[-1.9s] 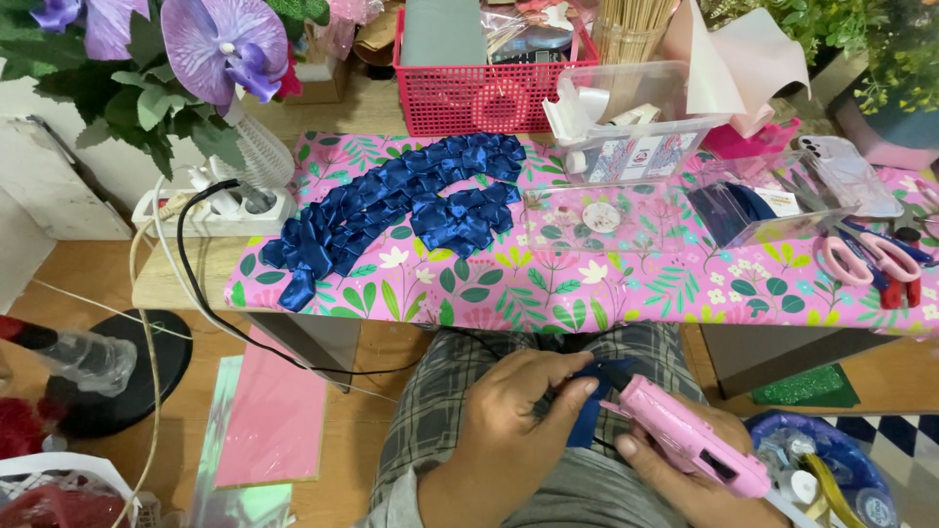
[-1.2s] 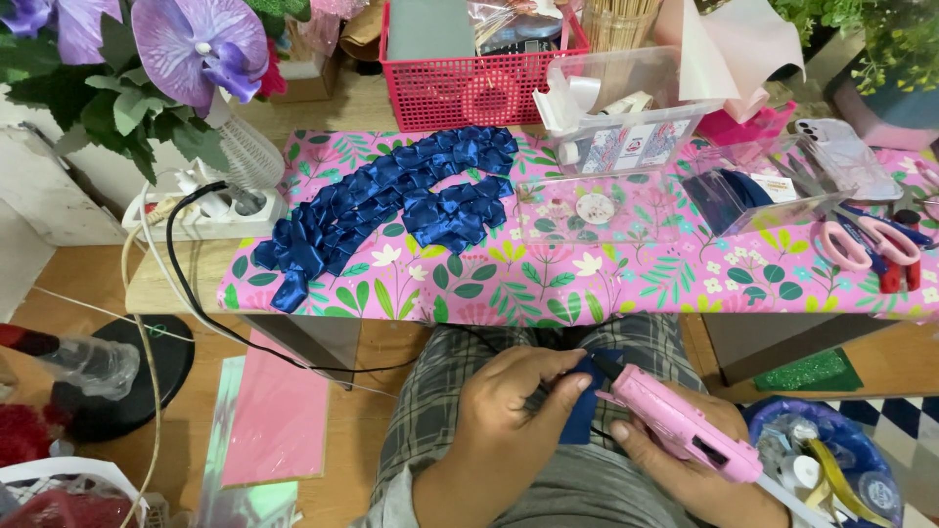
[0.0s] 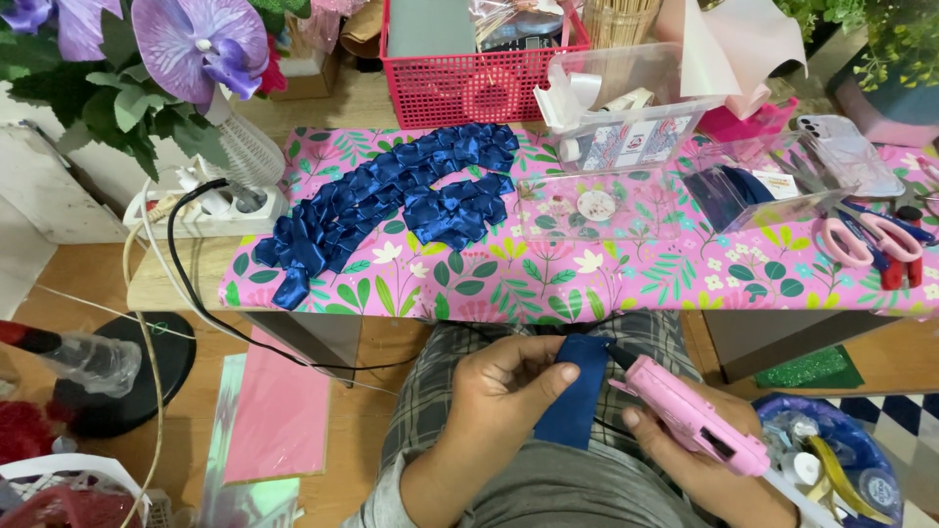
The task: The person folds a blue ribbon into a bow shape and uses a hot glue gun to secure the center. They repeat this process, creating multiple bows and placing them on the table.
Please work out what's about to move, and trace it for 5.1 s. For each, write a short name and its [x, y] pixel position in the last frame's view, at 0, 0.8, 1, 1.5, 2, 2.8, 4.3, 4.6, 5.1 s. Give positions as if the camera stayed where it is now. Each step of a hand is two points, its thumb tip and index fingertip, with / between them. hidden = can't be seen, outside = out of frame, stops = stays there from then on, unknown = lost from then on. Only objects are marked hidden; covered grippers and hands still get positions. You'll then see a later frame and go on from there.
pink hot glue gun: [687, 414] [661, 453] [635, 456] [619, 456] [620, 450] [636, 441] [681, 304] [631, 203] [620, 211]
blue satin ribbon piece: [575, 390] [559, 357] [561, 359] [566, 363] [567, 361] [546, 351] [535, 348] [539, 351] [568, 362]
left hand: [572, 371]/[570, 347] [544, 338]/[537, 324] [545, 338]/[539, 324] [550, 342]/[547, 330] [551, 341]/[547, 328] [530, 328]/[524, 315] [519, 324]/[510, 308] [523, 326]/[515, 312] [555, 342]/[544, 327]
right hand: [629, 413]/[633, 388] [615, 450]/[643, 458] [588, 459]/[614, 465] [576, 461]/[612, 470] [581, 454]/[608, 463] [589, 449]/[613, 458] [658, 342]/[680, 330] [634, 231]/[653, 212] [645, 299]/[632, 272]

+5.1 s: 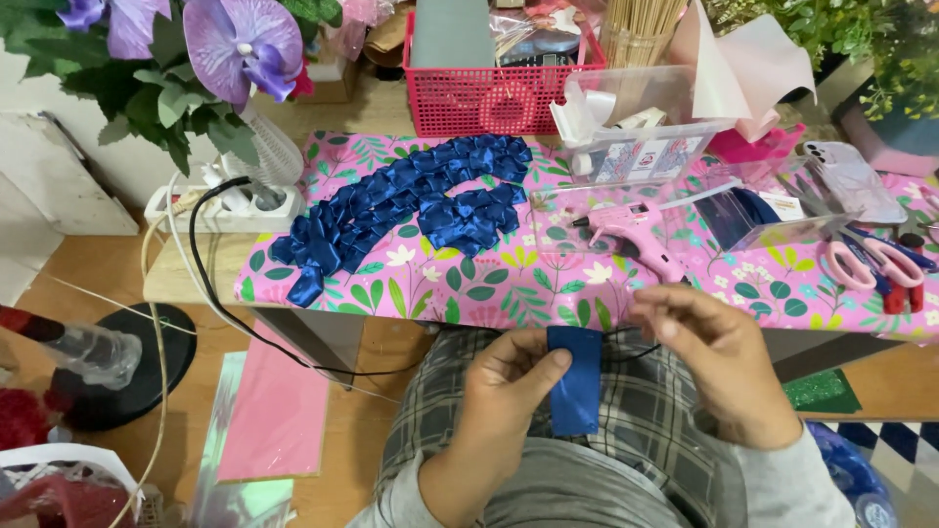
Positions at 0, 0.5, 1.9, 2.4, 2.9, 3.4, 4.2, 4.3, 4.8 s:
blue satin ribbon piece: [575, 380] [622, 405] [614, 402] [628, 417] [623, 422] [614, 430] [633, 412] stops
left hand: [562, 359]/[552, 344] [611, 385]/[611, 368] [611, 400]/[616, 372] [626, 415]/[628, 382] [618, 412]/[627, 404] [614, 412]/[623, 409] [624, 418]/[631, 409] [627, 420]/[633, 410] [610, 399]/[608, 404]
right hand: [654, 321]/[641, 294] [650, 384]/[656, 368] [661, 400]/[651, 373] [649, 400]/[645, 387] [658, 406]/[642, 388] [658, 415]/[631, 396] [645, 413]/[638, 404] [645, 411]/[645, 408] [731, 379]/[669, 342]

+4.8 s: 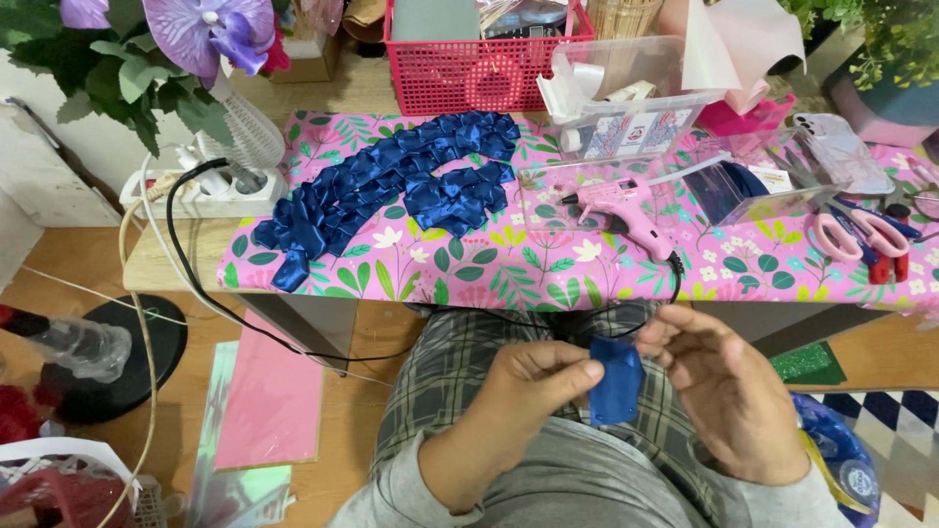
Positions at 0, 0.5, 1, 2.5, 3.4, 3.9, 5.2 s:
blue satin ribbon piece: [615, 381] [607, 366] [595, 358] [593, 361] [597, 360] [598, 359] [596, 371]
left hand: [599, 371]/[597, 376] [588, 353]/[591, 356] [576, 347]/[580, 360] [569, 348]/[572, 355] [586, 358]/[588, 359] [589, 359]/[592, 351] [580, 358]/[572, 309]
right hand: [719, 347]/[658, 313] [639, 408]/[605, 376] [605, 396]/[587, 376] [608, 397]/[593, 360] [608, 382]/[592, 372] [594, 374]/[585, 369] [601, 382]/[601, 387]

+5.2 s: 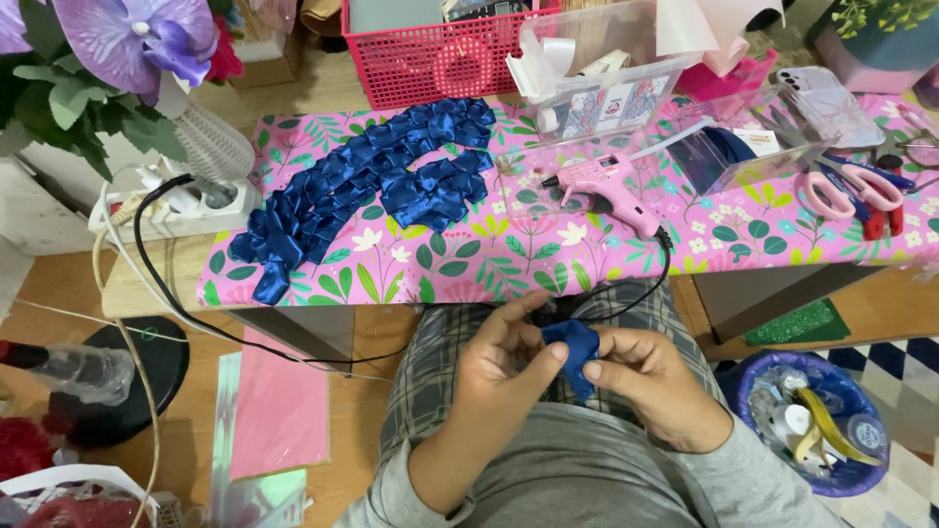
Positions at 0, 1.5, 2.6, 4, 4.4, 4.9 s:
blue satin ribbon piece: [575, 355] [597, 352] [593, 360] [586, 353] [584, 356] [512, 267]
left hand: [557, 344]/[546, 294] [563, 357]/[568, 355] [591, 375]/[580, 373] [572, 361]/[562, 375] [570, 363]/[557, 380] [493, 273]/[485, 245]
right hand: [582, 365]/[583, 370] [642, 361]/[604, 353] [615, 366]/[591, 360] [601, 361]/[600, 375] [597, 360]/[606, 382] [642, 321]/[622, 281]

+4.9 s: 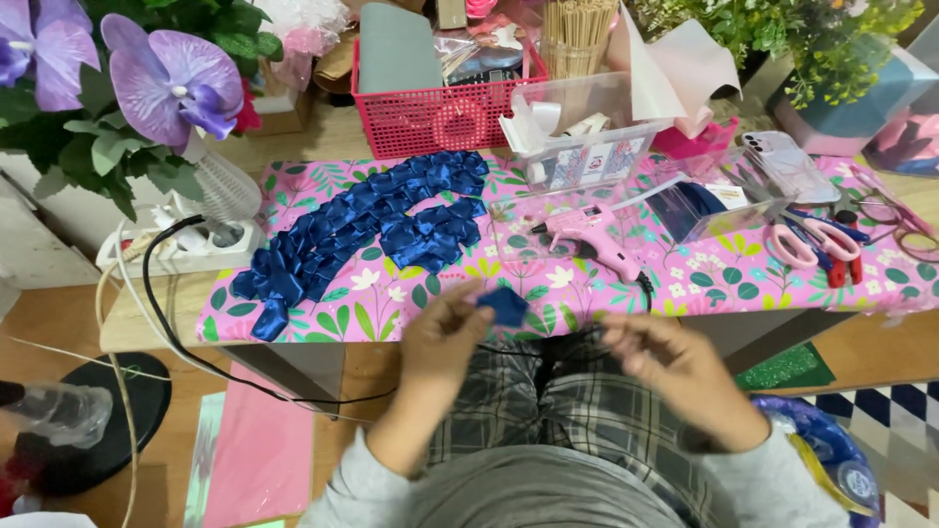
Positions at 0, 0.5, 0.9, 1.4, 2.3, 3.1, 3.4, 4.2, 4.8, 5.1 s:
pink hot glue gun: [590, 235] [590, 235] [590, 235] [590, 235] [590, 235] [581, 230] [668, 227] [666, 416] [655, 416] [654, 416]
blue satin ribbon piece: [503, 307] [383, 257] hidden hidden hidden hidden hidden hidden hidden hidden
blue satin ribbon piece: hidden hidden hidden [694, 199] [575, 335] [512, 335] [511, 333] [560, 372] stops
left hand: [485, 312]/[478, 286] [393, 247]/[391, 238] [377, 244]/[375, 234] [372, 244]/[372, 232] [550, 345]/[536, 315] [501, 328]/[491, 357] [501, 325]/[507, 321] [544, 363]/[541, 379] [555, 379]/[551, 380] [554, 380]/[552, 383]
right hand: [625, 358]/[606, 321] [733, 183]/[743, 185] [692, 204]/[709, 208] [705, 206]/[704, 194] [587, 345]/[590, 346] [590, 258]/[611, 249] [625, 270]/[640, 260] [603, 429]/[628, 431] [596, 422]/[596, 395] [595, 421]/[595, 393]

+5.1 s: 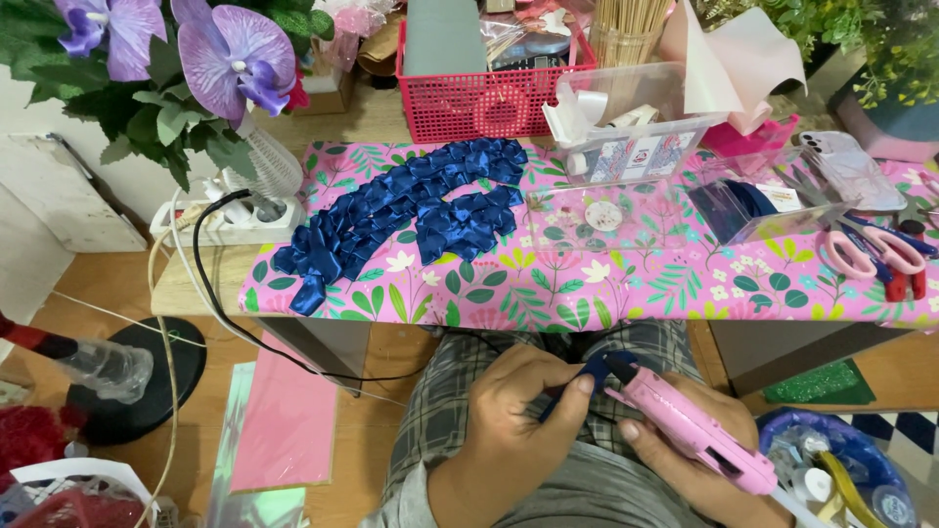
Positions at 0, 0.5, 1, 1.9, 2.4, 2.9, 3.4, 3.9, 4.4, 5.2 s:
pink hot glue gun: [690, 425] [686, 420] [701, 422] [691, 410] [674, 462] [632, 448] [633, 445] [643, 440] [641, 433] [645, 250]
blue satin ribbon piece: [593, 377] [598, 373] [576, 377] [582, 383] [556, 348] [575, 359] [575, 358] [553, 353] [553, 353] [537, 348]
left hand: [586, 379]/[583, 382] [583, 376]/[583, 374] [562, 361]/[557, 384] [570, 365]/[566, 385] [544, 336]/[528, 368] [561, 346]/[556, 370] [561, 347]/[558, 367] [540, 338]/[537, 361] [543, 338]/[543, 358] [523, 330]/[506, 367]
right hand: [623, 424]/[625, 396] [622, 420]/[623, 387] [632, 416]/[640, 411] [632, 406]/[630, 377] [614, 460]/[641, 465] [583, 455]/[619, 458] [590, 449]/[626, 459] [599, 441]/[636, 455] [601, 438]/[637, 453] [647, 279]/[649, 264]

